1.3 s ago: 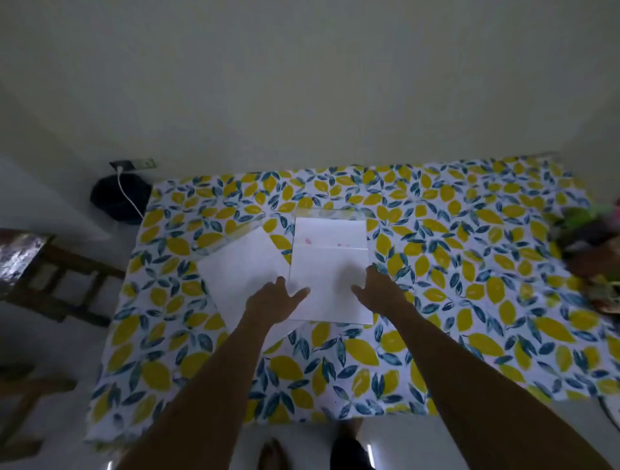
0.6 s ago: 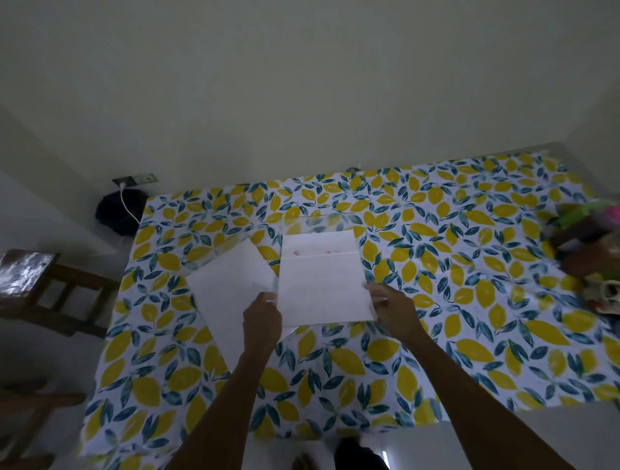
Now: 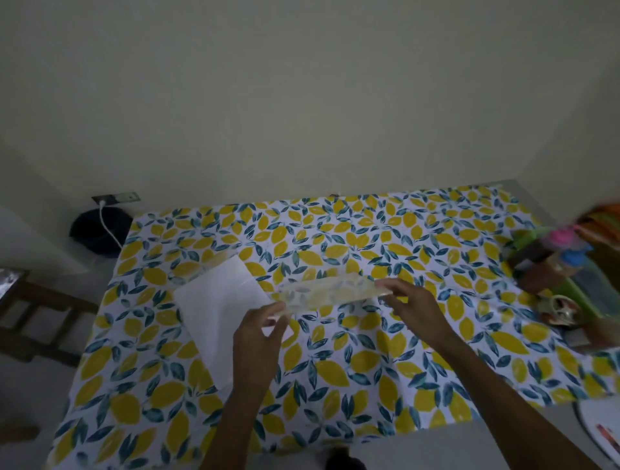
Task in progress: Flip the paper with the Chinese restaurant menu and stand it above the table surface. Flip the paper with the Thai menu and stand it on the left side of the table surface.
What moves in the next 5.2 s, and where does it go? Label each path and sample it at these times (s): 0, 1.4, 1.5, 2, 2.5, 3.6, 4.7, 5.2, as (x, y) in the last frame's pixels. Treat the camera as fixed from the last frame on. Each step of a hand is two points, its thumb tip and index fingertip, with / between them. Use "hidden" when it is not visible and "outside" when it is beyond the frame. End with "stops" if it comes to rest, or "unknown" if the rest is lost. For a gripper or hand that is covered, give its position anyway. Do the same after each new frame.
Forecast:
Chinese food menu stand: (334, 293) (316, 224) stops
Thai food menu stand: (225, 320) (225, 320) (225, 320) (225, 320) (225, 320) (224, 320) (196, 306) (209, 263)
left hand: (286, 316)/(285, 305) (283, 227)/(280, 233) (283, 229)/(279, 233) (282, 244)/(265, 223) (203, 337)/(192, 318) (179, 343)/(189, 329) (143, 323)/(151, 317) (178, 288)/(163, 293)
right hand: (382, 295)/(374, 285) (353, 232)/(354, 238) (353, 233)/(354, 239) (349, 251)/(355, 245) (275, 313)/(283, 298) (272, 307)/(263, 294) (251, 306)/(249, 305) (257, 280)/(255, 283)

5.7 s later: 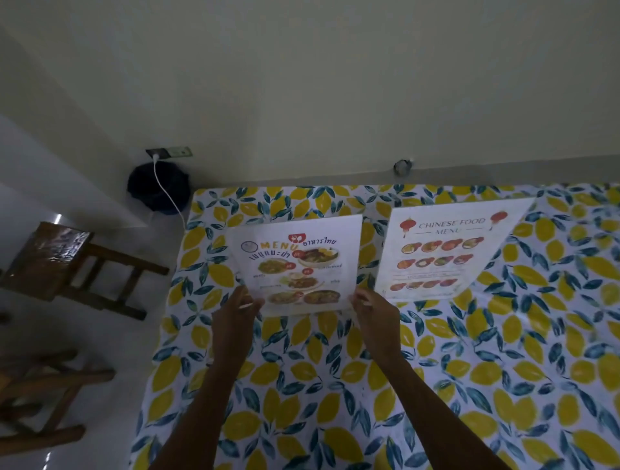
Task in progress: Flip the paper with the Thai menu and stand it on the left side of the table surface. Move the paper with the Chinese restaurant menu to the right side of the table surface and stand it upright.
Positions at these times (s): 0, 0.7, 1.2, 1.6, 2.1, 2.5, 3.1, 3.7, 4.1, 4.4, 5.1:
Chinese food menu stand: (441, 253) (441, 253) (441, 253) (441, 253) (441, 253) (436, 258) (487, 305) outside outside outside outside
left hand: (263, 298)/(256, 304) (267, 306)/(252, 292) (288, 352)/(269, 323) (356, 365)/(337, 329) (409, 294)/(371, 264) (393, 278)/(383, 276) (430, 327)/(418, 324) (582, 326)/(568, 318) outside outside outside
right hand: (355, 295)/(351, 300) (357, 296)/(356, 293) (382, 344)/(384, 325) (458, 365)/(461, 342) (499, 296)/(501, 280) (483, 271)/(493, 278) (552, 333)/(563, 342) outside outside outside outside

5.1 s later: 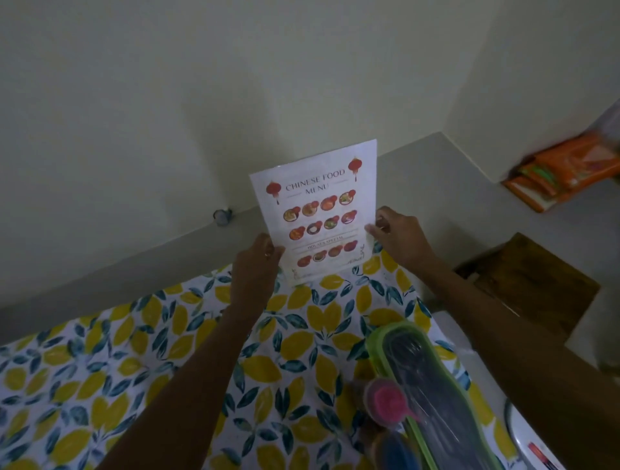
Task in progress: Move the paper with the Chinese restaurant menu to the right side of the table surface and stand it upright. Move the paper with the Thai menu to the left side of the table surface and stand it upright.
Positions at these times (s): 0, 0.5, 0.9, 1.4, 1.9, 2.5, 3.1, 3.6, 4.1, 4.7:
left hand: (280, 245)/(272, 249) (282, 247)/(274, 253) (283, 252)/(275, 260) (250, 300)/(229, 289) outside outside outside outside outside outside
right hand: (368, 225)/(375, 225) (369, 227)/(373, 226) (369, 230)/(374, 233) (349, 263)/(358, 234) outside/(90, 439) outside outside outside outside outside

